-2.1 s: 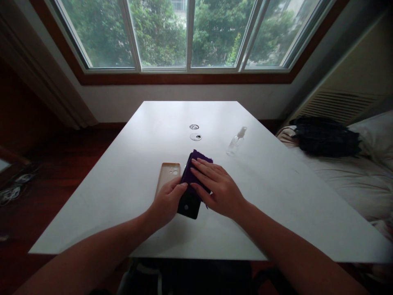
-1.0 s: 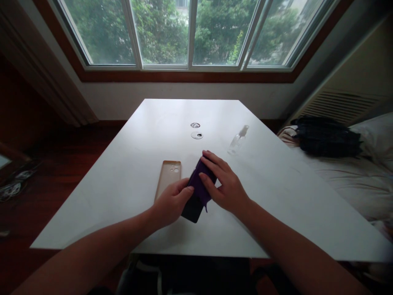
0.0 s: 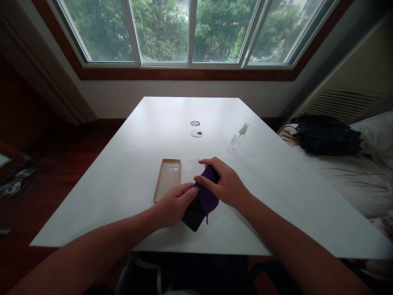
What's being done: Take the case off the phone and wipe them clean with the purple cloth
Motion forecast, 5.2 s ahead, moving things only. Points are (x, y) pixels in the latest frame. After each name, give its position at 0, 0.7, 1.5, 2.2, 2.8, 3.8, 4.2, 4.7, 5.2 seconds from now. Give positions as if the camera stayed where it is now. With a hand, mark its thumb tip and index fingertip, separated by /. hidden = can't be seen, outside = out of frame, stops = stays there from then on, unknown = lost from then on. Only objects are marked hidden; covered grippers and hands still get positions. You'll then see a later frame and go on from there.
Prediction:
black smartphone: (201, 199) (202, 200) (203, 201) (201, 202) (201, 200) (193, 185) (196, 194) (193, 180) (195, 191)
purple cloth: (208, 191) (208, 190) (210, 190) (208, 191) (208, 191) (192, 186) (200, 174) (192, 183) (206, 169)
left hand: (200, 188)/(202, 198) (203, 189)/(206, 198) (204, 191)/(202, 201) (204, 191)/(205, 201) (200, 185)/(202, 196) (178, 164)/(190, 166) (183, 168)/(201, 181) (175, 162)/(190, 168) (176, 161)/(201, 174)
right hand: (197, 178)/(199, 163) (197, 183)/(204, 156) (200, 174)/(205, 157) (196, 179)/(206, 154) (199, 175)/(204, 153) (185, 214)/(175, 179) (194, 188)/(190, 161) (187, 209)/(176, 179) (201, 183)/(190, 165)

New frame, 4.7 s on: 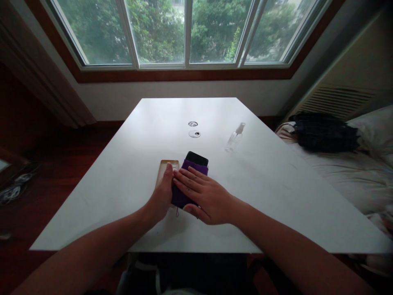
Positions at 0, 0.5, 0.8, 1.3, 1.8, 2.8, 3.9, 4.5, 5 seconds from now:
black smartphone: (190, 180) (192, 191) (192, 189) (195, 191) (192, 189) (188, 187) (192, 190) (195, 192) (197, 188)
purple cloth: (189, 184) (201, 170) (192, 183) (195, 185) (192, 180) (184, 172) (190, 174) (190, 175) (196, 171)
left hand: (172, 162)/(188, 168) (172, 162)/(198, 174) (172, 164)/(188, 169) (178, 164)/(194, 167) (178, 164)/(195, 169) (171, 160)/(191, 167) (178, 165)/(200, 175) (196, 193)/(204, 190) (197, 190)/(199, 180)
right hand: (184, 209)/(173, 180) (197, 183)/(186, 166) (182, 204)/(171, 182) (191, 196)/(179, 176) (194, 176)/(190, 156) (192, 203)/(182, 171) (193, 183)/(182, 169) (196, 182)/(184, 162) (188, 192)/(174, 174)

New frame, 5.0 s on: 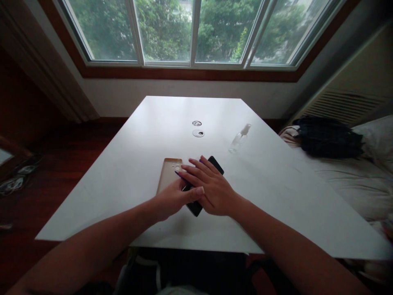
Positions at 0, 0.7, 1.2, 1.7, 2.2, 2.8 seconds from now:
black smartphone: (203, 186) (202, 185) (196, 179) (184, 163) (191, 165) (196, 168)
purple cloth: (206, 169) (213, 164) (216, 182) (216, 182) (214, 183) (207, 172)
left hand: (204, 189)/(205, 178) (206, 194)/(206, 189) (197, 182)/(199, 179) (182, 161)/(188, 160) (189, 168)/(188, 154) (193, 171)/(189, 157)
right hand: (194, 190)/(181, 171) (223, 150)/(212, 151) (220, 148)/(216, 151) (211, 163)/(211, 172) (213, 176)/(221, 178) (213, 156)/(201, 155)

